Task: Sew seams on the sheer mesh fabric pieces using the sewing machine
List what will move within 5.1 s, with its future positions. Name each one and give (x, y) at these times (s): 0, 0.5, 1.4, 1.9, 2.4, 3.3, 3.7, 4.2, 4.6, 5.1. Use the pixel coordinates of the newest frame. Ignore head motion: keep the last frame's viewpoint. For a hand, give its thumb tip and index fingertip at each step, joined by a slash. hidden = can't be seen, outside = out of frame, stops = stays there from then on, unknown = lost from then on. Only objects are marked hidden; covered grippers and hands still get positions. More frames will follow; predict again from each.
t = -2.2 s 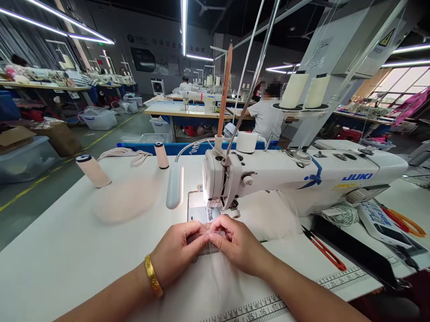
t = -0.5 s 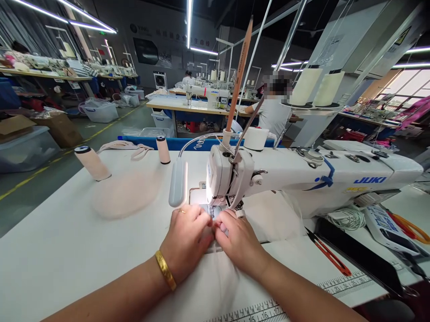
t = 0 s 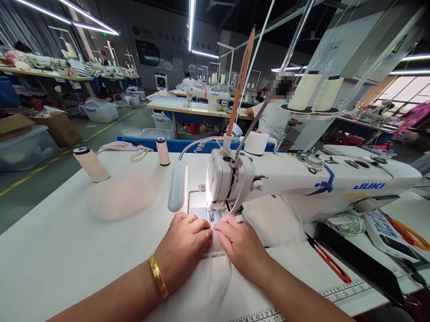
sheer pale pink mesh piece: (214, 265) (214, 256) (213, 233) (212, 238) (213, 243) (212, 236) (213, 244) (213, 245) (215, 242) (213, 237)
left hand: (208, 232)/(213, 239) (207, 234)/(214, 233) (203, 238)/(211, 233) (211, 236)/(211, 248) (203, 238)/(212, 247) (199, 232)/(209, 240) (198, 244)/(210, 255) (200, 242)/(212, 251) (201, 247)/(214, 259) (198, 236)/(209, 245)
right hand: (224, 230)/(215, 235) (225, 225)/(216, 228) (225, 232)/(222, 239) (222, 238)/(227, 247) (223, 252)/(229, 258) (228, 236)/(219, 244) (229, 248)/(226, 257) (229, 246)/(226, 257) (231, 247)/(221, 253) (233, 241)/(227, 249)

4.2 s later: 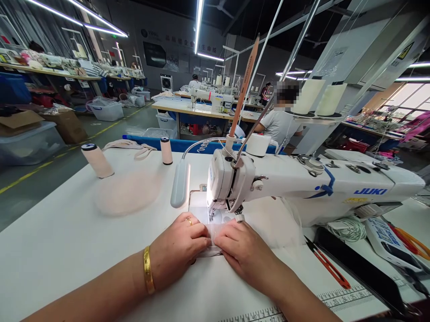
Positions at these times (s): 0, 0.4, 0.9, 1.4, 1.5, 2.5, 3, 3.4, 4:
sheer pale pink mesh piece: (212, 243) (214, 240) (213, 236) (212, 234) (212, 234) (207, 241) (213, 249) (214, 248) (212, 241)
left hand: (199, 240)/(211, 249) (201, 244)/(212, 257) (198, 234)/(208, 244) (200, 235)/(213, 241) (201, 233)/(212, 240) (210, 245)/(196, 245) (205, 238)/(205, 248) (207, 237)/(210, 245) (205, 242)/(211, 255)
right hand: (228, 245)/(225, 256) (230, 247)/(220, 252) (232, 240)/(226, 248) (231, 239)/(216, 243) (231, 237)/(216, 241) (219, 242)/(207, 237) (227, 243)/(219, 248) (229, 240)/(219, 243) (228, 245)/(215, 248)

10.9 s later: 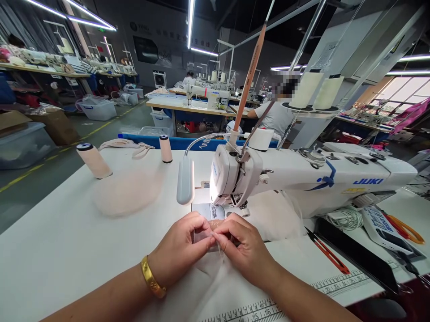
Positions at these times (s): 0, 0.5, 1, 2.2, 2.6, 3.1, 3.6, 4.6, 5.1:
sheer pale pink mesh piece: (210, 267) (211, 266) (212, 265) (213, 240) (212, 235) (211, 235) (213, 218) (216, 233) (216, 232)
left hand: (216, 239)/(208, 243) (218, 238)/(216, 238) (214, 235)/(207, 242) (208, 225)/(212, 233) (207, 221)/(214, 227) (210, 252)/(208, 247) (204, 223)/(210, 224) (202, 232)/(216, 237) (203, 231)/(215, 238)
right hand: (219, 234)/(217, 243) (218, 233)/(217, 241) (219, 232)/(220, 241) (225, 224)/(215, 226) (225, 222)/(216, 223) (227, 232)/(215, 234) (222, 219)/(221, 226) (231, 234)/(225, 244) (232, 232)/(220, 238)

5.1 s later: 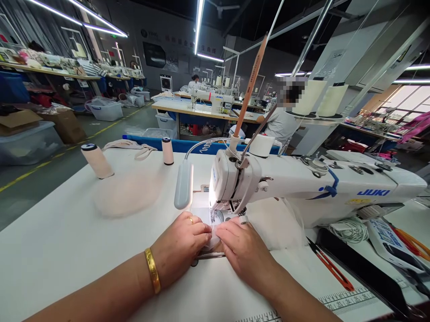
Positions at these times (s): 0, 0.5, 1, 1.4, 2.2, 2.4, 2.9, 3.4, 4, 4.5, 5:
sheer pale pink mesh piece: (214, 238) (211, 230) (209, 227) (207, 239) (214, 235) (213, 237) (214, 237) (213, 227) (206, 217) (201, 203) (129, 262)
left hand: (200, 236)/(212, 244) (202, 225)/(209, 235) (204, 231)/(207, 233) (202, 222)/(200, 230) (207, 242)/(216, 243) (206, 240)/(216, 245) (208, 242)/(216, 248) (207, 234)/(212, 242) (202, 210)/(204, 209) (206, 188)/(203, 185) (156, 230)/(162, 230)
right hand: (231, 239)/(218, 244) (227, 231)/(215, 235) (227, 228)/(214, 226) (229, 236)/(220, 241) (231, 244)/(217, 247) (229, 244)/(215, 246) (231, 241)/(217, 244) (233, 236)/(216, 237) (229, 231)/(213, 223) (231, 232)/(213, 225) (184, 266)/(162, 243)

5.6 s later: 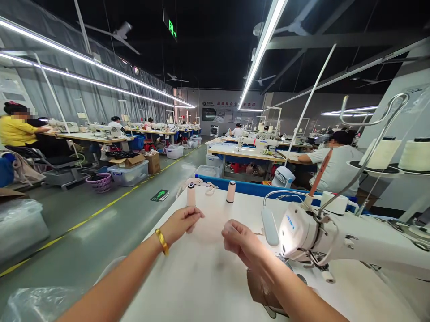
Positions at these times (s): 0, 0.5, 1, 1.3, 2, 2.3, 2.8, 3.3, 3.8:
sheer pale pink mesh piece: (212, 228) (206, 218) (215, 222) (220, 219) stops
sheer pale pink mesh piece: hidden hidden hidden hidden outside outside (288, 316) outside (298, 292)
left hand: (205, 214)/(204, 220) (195, 199)/(196, 194) (211, 229)/(211, 206) unknown
right hand: (221, 230)/(230, 236) (216, 203)/(220, 200) (229, 217)/(232, 207) (263, 288)/(257, 276) outside outside outside (304, 307)/(291, 285) (324, 306)/(320, 311)

